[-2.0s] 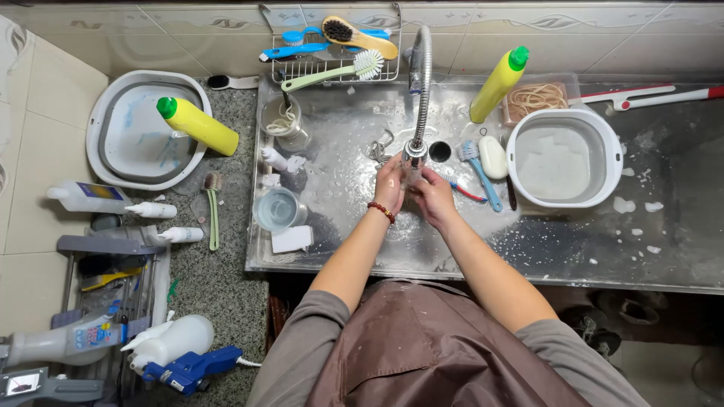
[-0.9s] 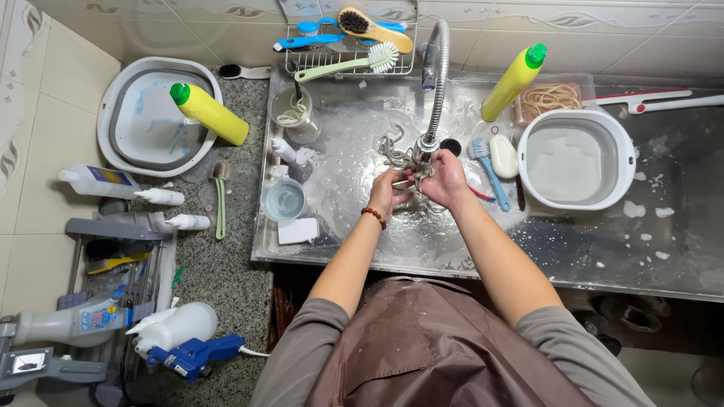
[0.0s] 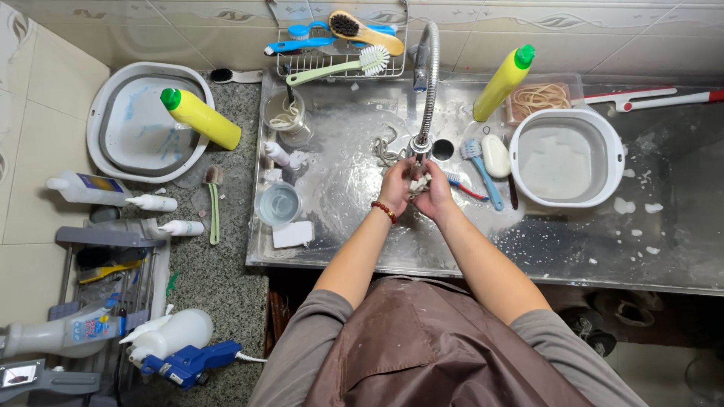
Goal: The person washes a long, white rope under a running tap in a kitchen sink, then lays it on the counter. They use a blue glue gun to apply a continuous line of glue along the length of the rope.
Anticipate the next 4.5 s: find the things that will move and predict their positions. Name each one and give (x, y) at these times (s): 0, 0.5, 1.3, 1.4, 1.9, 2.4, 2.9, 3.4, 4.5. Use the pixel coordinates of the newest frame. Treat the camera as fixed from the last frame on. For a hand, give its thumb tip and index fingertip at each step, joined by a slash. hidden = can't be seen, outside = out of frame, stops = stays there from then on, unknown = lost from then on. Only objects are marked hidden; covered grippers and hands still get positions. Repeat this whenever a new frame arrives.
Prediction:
left hand: (406, 158)/(418, 159) (391, 174)/(399, 176) (408, 176)/(397, 175) (397, 164)/(410, 165) (406, 148)/(425, 152) (402, 152)/(416, 159) (419, 172)/(420, 171) (369, 158)/(383, 151) (404, 178)/(408, 172)
right hand: (426, 160)/(419, 170) (427, 157)/(411, 156) (417, 169)/(412, 161) (426, 152)/(416, 161) (417, 155)/(409, 160) (438, 160)/(407, 160) (436, 155)/(409, 157) (426, 164)/(406, 162) (408, 168)/(405, 172)

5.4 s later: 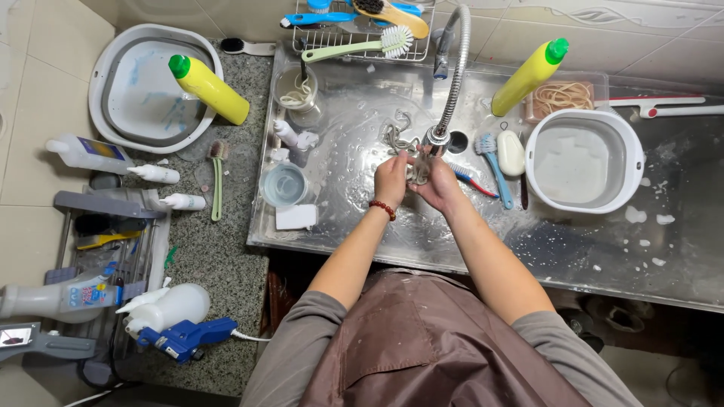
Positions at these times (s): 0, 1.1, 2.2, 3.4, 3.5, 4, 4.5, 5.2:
long white rope (shoelace): (417, 173) (434, 166) (434, 174) (425, 166) (427, 166) (427, 180) (432, 171) (427, 173)
left hand: (405, 154)/(413, 163) (437, 150)/(439, 156) (430, 151)/(444, 154) (426, 153)/(425, 158) (424, 153)/(426, 158) (418, 152)/(432, 153) (430, 157)/(434, 156) (423, 154)/(433, 159)
right hand: (426, 151)/(417, 148) (452, 147)/(429, 145) (459, 149)/(431, 146) (435, 160)/(433, 152) (439, 159)/(438, 152) (436, 161)/(433, 163) (449, 147)/(426, 147) (436, 144)/(432, 149)

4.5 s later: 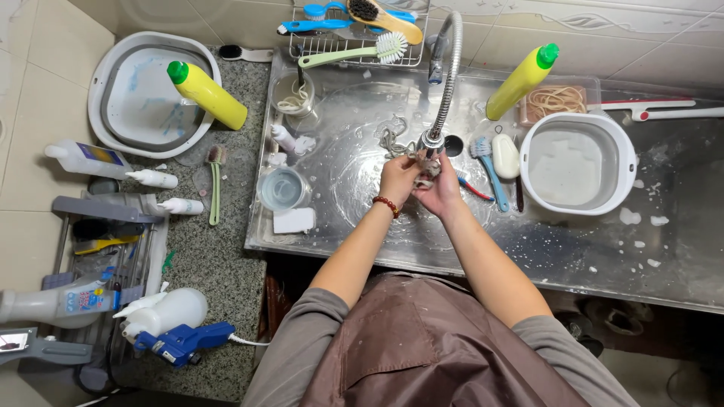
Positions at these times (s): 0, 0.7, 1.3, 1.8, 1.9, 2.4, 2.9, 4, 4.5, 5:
long white rope (shoelace): (425, 174) (421, 176) (410, 177) (415, 180) (414, 178) (407, 181) (402, 181) (408, 186) (405, 183) (423, 178)
left hand: (423, 160)/(427, 160) (416, 157)/(426, 162) (395, 160)/(400, 159) (407, 169)/(408, 167) (401, 169)/(405, 171) (395, 174)/(398, 174) (385, 173)/(391, 177) (405, 164)/(406, 164) (389, 178)/(383, 174) (414, 159)/(417, 157)
right hand: (442, 150)/(419, 151) (429, 148)/(425, 152) (427, 152)/(418, 156) (428, 151)/(423, 150) (430, 152)/(420, 153) (424, 169)/(416, 155) (430, 161)/(421, 149) (412, 184)/(425, 164) (428, 158)/(423, 165) (435, 168)/(432, 172)

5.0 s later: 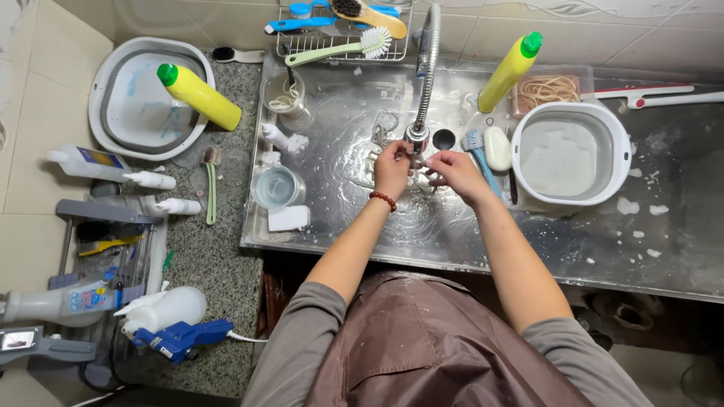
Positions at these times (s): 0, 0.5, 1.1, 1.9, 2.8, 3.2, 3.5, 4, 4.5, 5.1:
long white rope (shoelace): (419, 172) (406, 177) (397, 170) (402, 178) (413, 180) (413, 183) (415, 171) (411, 169) (410, 185) (449, 216)
chrome faucet lever: (422, 66) (422, 66) (422, 66) (422, 66) (422, 66) (422, 66) (422, 66) (422, 66) (442, 79) (434, 73)
left hand: (409, 152)/(412, 150) (399, 158)/(406, 155) (363, 156)/(367, 150) (361, 177)/(356, 173) (400, 175)/(402, 182) (421, 172)/(420, 169) (410, 172)/(409, 170) (394, 153)/(405, 154) (409, 172)/(412, 183) (446, 198)/(438, 206)
right hand: (430, 161)/(427, 165) (412, 161)/(409, 151) (429, 163)/(431, 171) (440, 165)/(441, 162) (433, 167)/(430, 159) (421, 159)/(403, 157) (422, 157)/(416, 151) (421, 163)/(420, 157) (444, 97)/(444, 68) (455, 181)/(417, 185)

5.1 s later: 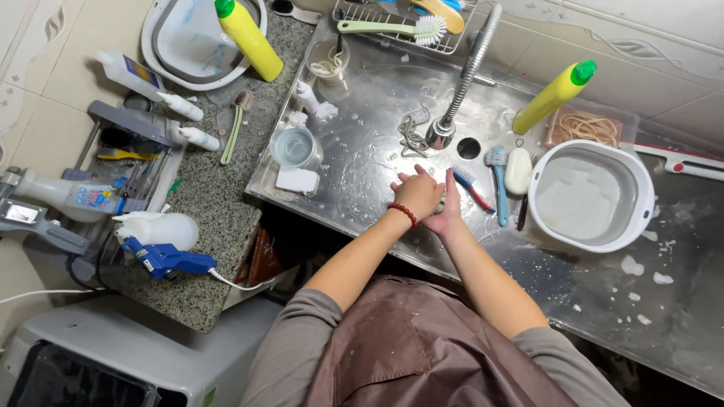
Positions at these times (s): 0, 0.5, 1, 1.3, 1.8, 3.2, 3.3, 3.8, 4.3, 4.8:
long white rope (shoelace): (439, 205) (434, 191) (412, 182) (397, 176) (387, 174) (383, 165) (384, 164) (383, 169) (386, 168) (382, 158)
left hand: (441, 187)/(432, 193) (389, 163)/(383, 169) (365, 172)/(361, 178) (386, 176)/(387, 161) (369, 151)/(377, 151) (385, 155)/(400, 158) (384, 152)/(399, 156) (387, 162)/(390, 159) (363, 135)/(360, 128) (355, 113)/(351, 103)
right hand: (454, 169)/(416, 166) (435, 173)/(431, 175) (432, 158)/(429, 173) (414, 151)/(392, 157) (405, 181)/(399, 175) (384, 174)/(389, 163) (389, 176)/(391, 165) (394, 178)/(398, 158) (416, 184)/(419, 182) (418, 186)/(420, 182)

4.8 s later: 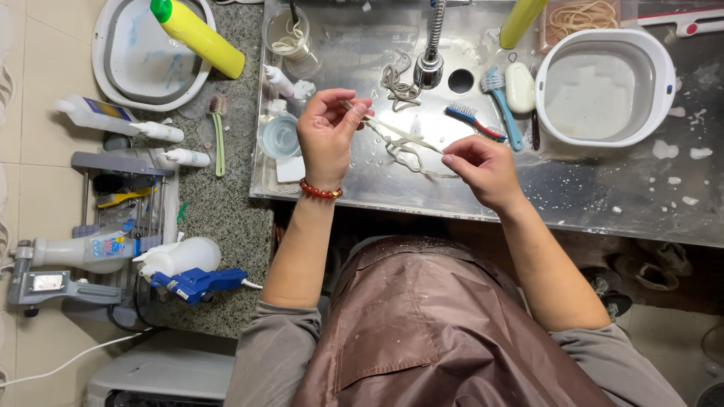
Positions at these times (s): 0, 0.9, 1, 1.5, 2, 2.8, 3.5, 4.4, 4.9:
long white rope (shoelace): (404, 145) (382, 154) (382, 154) (374, 157) (374, 157) (374, 157) (374, 157) (389, 154) (387, 153)
blue glue/spray gun with white tank: (193, 276) (193, 276) (193, 276) (193, 276) (189, 271) (266, 257) (498, 233) (423, 230) (419, 230)
left hand: (362, 105)/(354, 95) (341, 145)/(338, 141) (337, 148)/(334, 145) (300, 198)/(292, 194) (233, 283)/(205, 295) (293, 278)/(286, 271) (377, 185)/(379, 180) (360, 163)/(360, 161) (360, 163)/(359, 162)
right hand: (447, 160)/(447, 155) (449, 170)/(448, 166) (448, 168)/(450, 164) (451, 166)/(454, 159) (454, 172)/(459, 147) (348, 268)/(336, 242) (510, 282)/(510, 256) (444, 272)/(453, 250) (443, 274)/(451, 251)

